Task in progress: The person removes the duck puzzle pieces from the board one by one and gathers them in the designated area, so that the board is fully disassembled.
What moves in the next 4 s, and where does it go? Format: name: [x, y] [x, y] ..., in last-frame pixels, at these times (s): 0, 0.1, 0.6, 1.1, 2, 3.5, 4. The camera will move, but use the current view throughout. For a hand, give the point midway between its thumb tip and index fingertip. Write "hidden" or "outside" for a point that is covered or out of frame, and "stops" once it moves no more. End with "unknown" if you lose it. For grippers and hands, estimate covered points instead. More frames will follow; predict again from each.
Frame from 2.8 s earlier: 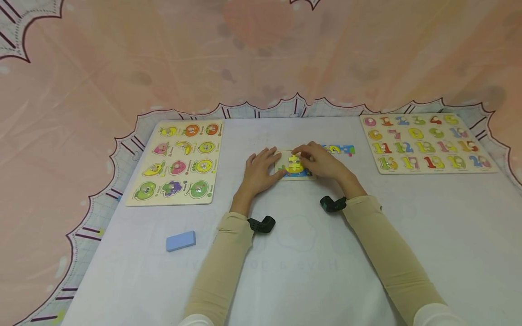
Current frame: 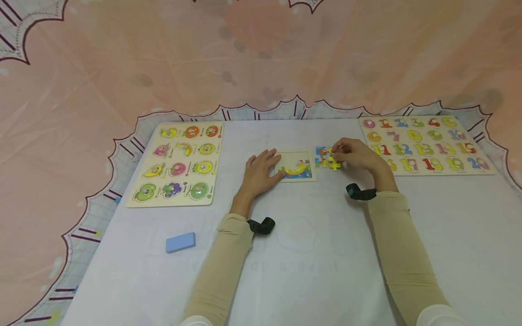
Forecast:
right hand: [328, 154] [328, 154] [329, 156] [329, 156] [304, 161] [301, 161] [309, 156]

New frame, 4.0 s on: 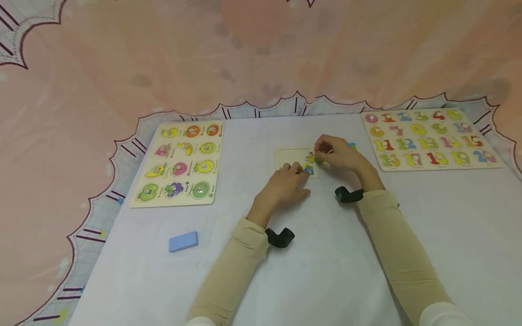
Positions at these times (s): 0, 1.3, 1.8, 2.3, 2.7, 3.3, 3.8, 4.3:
pink and yellow duck puzzle edge piece: [311, 158] [348, 157] [352, 158] stops
left hand: [304, 184] [305, 188] [305, 186] [299, 181] [284, 166] stops
right hand: [310, 153] [340, 150] [345, 151] [348, 153] [349, 154] [346, 152] [313, 151] [289, 164]

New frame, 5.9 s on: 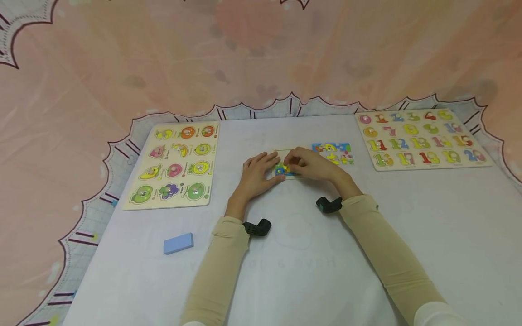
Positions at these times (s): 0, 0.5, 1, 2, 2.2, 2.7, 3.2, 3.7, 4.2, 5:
blue and green duck puzzle corner piece: [281, 169] [281, 169] [286, 168] [300, 162] [303, 162] [311, 165] [317, 169] stops
right hand: [282, 167] [281, 168] [285, 165] [296, 156] [299, 156] [308, 159] [313, 164] [315, 168] stops

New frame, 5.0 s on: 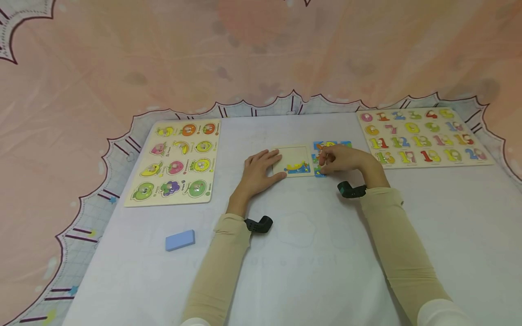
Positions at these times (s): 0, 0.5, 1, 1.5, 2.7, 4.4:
yellow and blue duck puzzle edge piece: [292, 168] [292, 168] [292, 168] [293, 168] [294, 167] [305, 162]
right hand: [316, 169] [314, 161] [308, 153] [292, 162] [291, 165] [304, 158]

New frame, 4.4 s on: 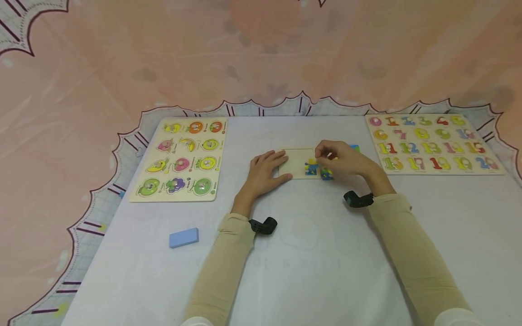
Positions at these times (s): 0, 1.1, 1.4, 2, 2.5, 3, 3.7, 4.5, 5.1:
yellow and blue duck puzzle edge piece: [312, 165] [333, 168] [338, 171] [343, 173] stops
right hand: [311, 161] [330, 168] [334, 170] [339, 171] [340, 171] [340, 171] [331, 167] [302, 169] [303, 169]

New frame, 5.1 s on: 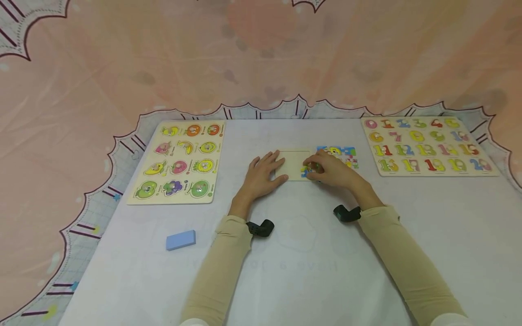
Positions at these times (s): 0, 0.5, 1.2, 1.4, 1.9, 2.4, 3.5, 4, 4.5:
blue and yellow duck puzzle corner piece: [307, 172] [307, 172] [312, 172] [314, 171] [323, 168] [337, 169] [353, 173] stops
right hand: [299, 171] [301, 166] [303, 165] [305, 165] [314, 164] [327, 163] [344, 165] [347, 168] [346, 169]

